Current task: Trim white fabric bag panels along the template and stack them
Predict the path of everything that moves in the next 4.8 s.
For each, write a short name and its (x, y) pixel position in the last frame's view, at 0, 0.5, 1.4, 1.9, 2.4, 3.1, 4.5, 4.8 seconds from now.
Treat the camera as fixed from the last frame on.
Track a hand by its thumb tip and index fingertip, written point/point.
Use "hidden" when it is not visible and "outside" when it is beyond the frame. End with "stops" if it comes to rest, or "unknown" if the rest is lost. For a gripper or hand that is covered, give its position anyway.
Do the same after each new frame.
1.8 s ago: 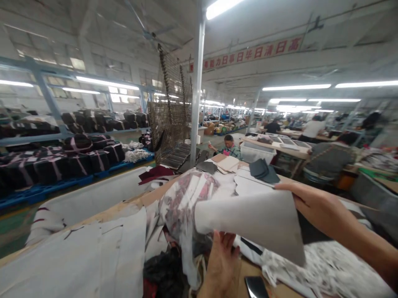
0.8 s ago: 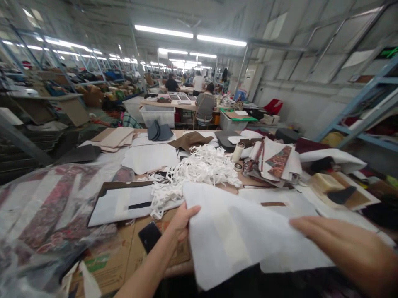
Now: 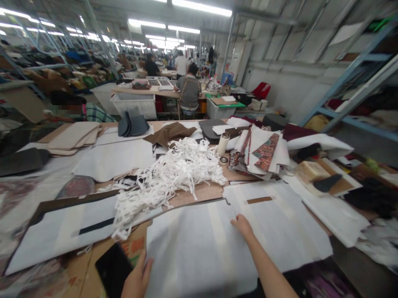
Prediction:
plain white fabric panel with tape strips: (196, 252) (190, 249) (187, 254) (188, 254) (186, 253) (191, 249) (193, 256) (189, 256)
left hand: (150, 260)/(148, 249) (165, 246)/(169, 233) (215, 211)/(220, 207) (216, 211)/(219, 205) (219, 213)/(222, 211) (211, 208)/(212, 205) (175, 223)/(178, 222) (171, 228)/(175, 226)
right hand: (233, 222)/(235, 222) (227, 220)/(226, 219) (222, 213)/(219, 210) (223, 213)/(219, 209) (226, 216)/(222, 213) (221, 207)/(217, 206) (214, 212)/(209, 212) (218, 218)/(213, 219)

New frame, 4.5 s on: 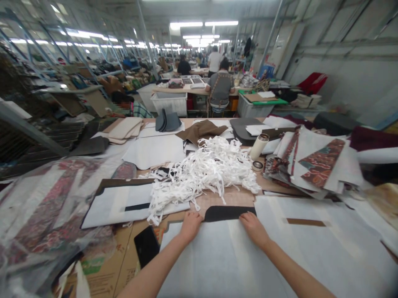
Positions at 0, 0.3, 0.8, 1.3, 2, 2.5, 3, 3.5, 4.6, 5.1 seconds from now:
plain white fabric panel with tape strips: (218, 261) (214, 260) (241, 260) (232, 264) stops
left hand: (201, 221)/(204, 221) (198, 225)/(201, 225) (216, 219)/(219, 217) (210, 221)/(214, 218) (199, 213)/(199, 214) (201, 214)/(201, 215) (203, 216)/(205, 217) (202, 219)/(205, 219) (187, 225)/(189, 224) (187, 228)/(190, 222)
right hand: (244, 221)/(238, 218) (249, 229)/(243, 228) (266, 216)/(259, 213) (223, 223)/(217, 218) (208, 216)/(207, 216) (210, 213)/(208, 215) (210, 215)/(208, 217) (210, 219)/(205, 217) (195, 221)/(192, 220) (196, 225)/(188, 220)

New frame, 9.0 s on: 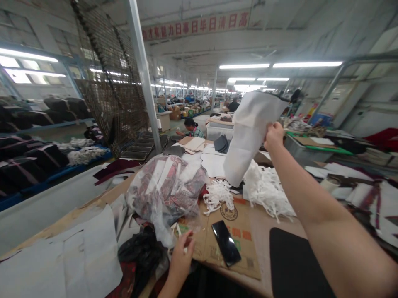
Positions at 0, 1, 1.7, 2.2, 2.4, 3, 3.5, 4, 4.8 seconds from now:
white fabric panel with black slot and dark edging: (250, 135) (305, 288) (304, 295) outside outside (291, 282) (296, 282) stops
left hand: (194, 238)/(193, 230) (249, 234)/(247, 236) (262, 266)/(256, 260) (277, 239)/(270, 237) (261, 241)/(258, 235) (348, 274)/(348, 275) (347, 272)/(352, 270) (351, 273)/(354, 273) (355, 281)/(360, 281)
right hand: (265, 122)/(264, 125) (306, 294)/(298, 286) outside unknown

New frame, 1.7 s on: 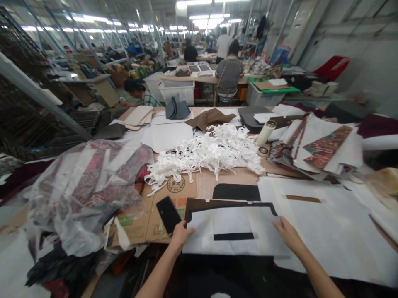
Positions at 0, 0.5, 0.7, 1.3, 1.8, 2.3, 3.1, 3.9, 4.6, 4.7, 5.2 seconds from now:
white fabric panel with black slot and dark edging: (232, 231) (248, 255) (238, 239) (230, 221) (233, 220) (232, 219) (232, 219) (233, 222) (237, 226) (236, 226) (232, 226)
left hand: (195, 227)/(193, 223) (193, 210)/(193, 206) (198, 205)/(198, 200) (266, 203)/(267, 203) (266, 201)/(270, 199) (268, 202)/(271, 200) (270, 206)/(274, 204) (250, 195)/(251, 196) (244, 200)/(245, 199) (236, 200)/(239, 199) (218, 197)/(219, 195)

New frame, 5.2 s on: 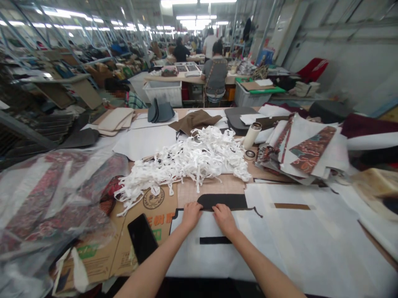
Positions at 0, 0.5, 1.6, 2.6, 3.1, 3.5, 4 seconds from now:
left hand: (201, 211)/(203, 209) (191, 215)/(194, 214) (173, 219)/(175, 218) (174, 223)/(178, 214) (173, 224)/(177, 214) (174, 225)/(178, 217) (173, 217)/(176, 215)
right hand: (215, 212)/(212, 208) (212, 216)/(206, 213) (184, 210)/(182, 211) (182, 217)/(176, 213) (184, 217)/(177, 212) (184, 217)/(177, 212) (185, 211)/(182, 210)

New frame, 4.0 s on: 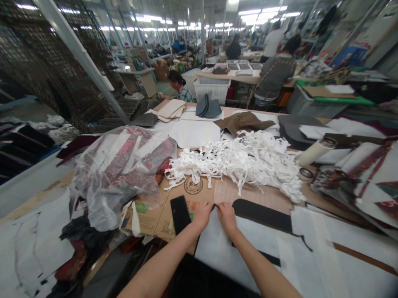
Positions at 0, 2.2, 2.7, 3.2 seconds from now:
white fabric panel with black slot and dark edging: (254, 255) outside outside outside

